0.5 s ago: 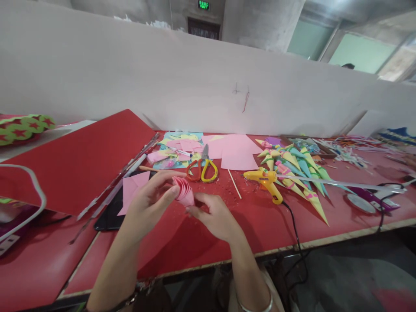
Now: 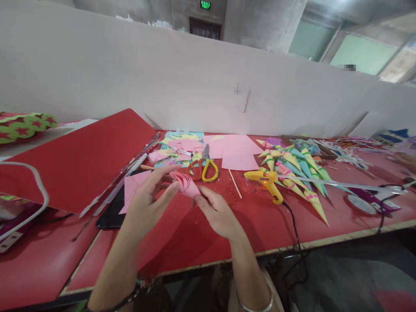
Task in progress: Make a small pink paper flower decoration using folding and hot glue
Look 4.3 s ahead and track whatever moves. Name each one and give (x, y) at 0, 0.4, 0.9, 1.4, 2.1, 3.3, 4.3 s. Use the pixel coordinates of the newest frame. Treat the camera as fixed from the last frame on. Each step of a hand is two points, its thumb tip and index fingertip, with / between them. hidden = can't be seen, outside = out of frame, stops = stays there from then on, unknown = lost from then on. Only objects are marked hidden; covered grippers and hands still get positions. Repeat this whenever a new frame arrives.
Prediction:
pink folded paper flower cone: (187, 185) (191, 187) (196, 189) (197, 190) (200, 192) (200, 191) (189, 199)
left hand: (180, 180)/(182, 172) (179, 181)/(181, 177) (186, 184)/(188, 181) (181, 186)/(190, 178) (185, 186)/(193, 184) (182, 185)/(189, 186) (204, 199)/(182, 154)
right hand: (195, 196)/(188, 204) (192, 198)/(185, 192) (195, 195)/(187, 192) (199, 191)/(189, 194) (201, 190)/(192, 197) (192, 202)/(193, 185) unknown

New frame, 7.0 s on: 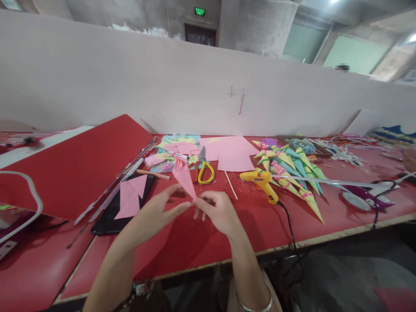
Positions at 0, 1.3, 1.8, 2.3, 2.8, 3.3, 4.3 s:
pink folded paper flower cone: (183, 176) (204, 195) (202, 193) (209, 198) stops
bright pink clay ball: hidden hidden hidden (201, 180) (204, 189) (210, 184) (221, 177)
clear plastic wrapper: hidden hidden hidden (202, 176) (203, 184) (199, 188) (186, 165)
left hand: (191, 202)/(190, 196) (170, 172)/(169, 165) (165, 163)/(165, 157) (202, 187)/(198, 186) (195, 191)/(199, 193) (191, 187)/(192, 188) (181, 164)/(181, 165)
right hand: (193, 200)/(192, 210) (209, 209)/(212, 217) (207, 208)/(211, 214) (207, 189)/(204, 183) (202, 196)/(201, 186) (209, 187)/(205, 182) (220, 177)/(216, 174)

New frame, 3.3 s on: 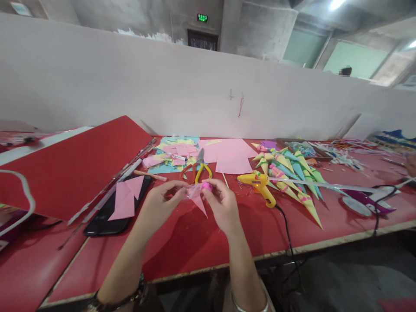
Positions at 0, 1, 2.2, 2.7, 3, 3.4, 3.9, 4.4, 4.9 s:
bright pink clay ball: (206, 186) (218, 180) (195, 190) (197, 196) (199, 197) (198, 204) (173, 202) (180, 189) (164, 190)
clear plastic wrapper: (194, 191) (182, 167) (178, 159) stops
left hand: (186, 189)/(188, 191) (178, 166)/(178, 167) (201, 190)/(192, 202) (196, 190)/(193, 207) (199, 193)/(197, 208) (196, 197)/(193, 215) (180, 193)/(175, 215) (184, 188)/(189, 178) (172, 178)/(169, 195)
right hand: (204, 189)/(201, 184) (216, 180)/(212, 177) (197, 198)/(188, 184) (194, 201)/(187, 198) (193, 204)/(186, 197) (187, 207)/(190, 207) (241, 179)/(241, 175) (222, 181)/(218, 177) (219, 184)/(214, 179)

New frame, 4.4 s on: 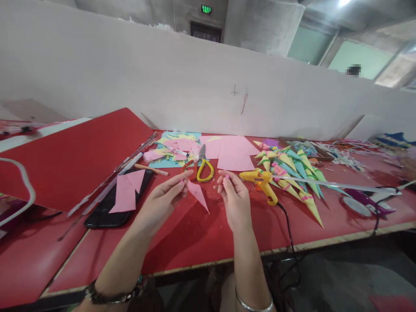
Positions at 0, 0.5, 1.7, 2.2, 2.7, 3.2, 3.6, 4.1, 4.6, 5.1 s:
pink folded paper flower cone: (198, 193) (198, 193) (198, 193) (198, 193) hidden hidden hidden (192, 193) (192, 182) (169, 178)
bright pink clay ball: (182, 183) (166, 183) hidden hidden hidden (170, 190) (161, 188) hidden hidden hidden
left hand: (187, 182)/(191, 172) (174, 172)/(172, 189) (144, 214)/(162, 176) (166, 183)/(178, 167) (187, 184)/(201, 179) (171, 187)/(177, 190) (170, 186)/(165, 181) (143, 169)/(146, 182) (162, 177)/(160, 162) (178, 179)/(185, 172)
right hand: (225, 177)/(220, 173) (222, 180)/(217, 174) (139, 228)/(156, 176) (139, 233)/(154, 178) (183, 197)/(180, 171) (174, 198)/(181, 171) (187, 188)/(176, 178) (198, 205)/(199, 199) (206, 186)/(202, 192) (186, 190)/(184, 198)

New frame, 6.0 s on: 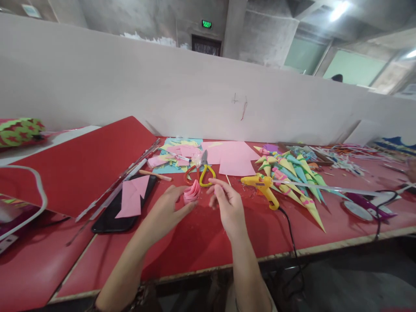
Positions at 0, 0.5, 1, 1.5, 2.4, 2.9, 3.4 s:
bright pink clay ball: hidden (222, 193) (222, 187) (220, 187) (172, 192) (185, 200) (197, 207)
left hand: (197, 200)/(196, 193) (202, 205)/(201, 197) (201, 204)/(199, 198) (196, 194)/(190, 183) (147, 179)/(168, 165) unknown
right hand: (217, 185)/(208, 182) (224, 181)/(212, 189) (224, 182)/(220, 185) (218, 185)/(218, 184) (128, 255)/(143, 199) (160, 219)/(165, 184) (188, 211)/(186, 188)

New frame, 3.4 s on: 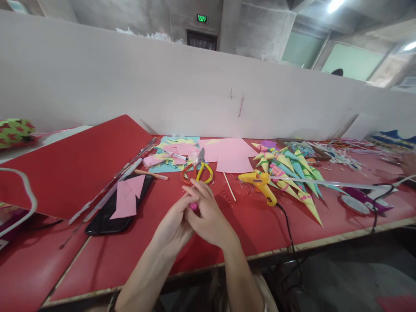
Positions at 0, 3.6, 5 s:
bright pink clay ball: (193, 206) hidden (221, 181)
left hand: (195, 198)/(196, 190) (138, 174)/(174, 165) (192, 199)/(196, 191)
right hand: (183, 211)/(181, 187) (147, 233)/(172, 182) (219, 182)/(217, 177)

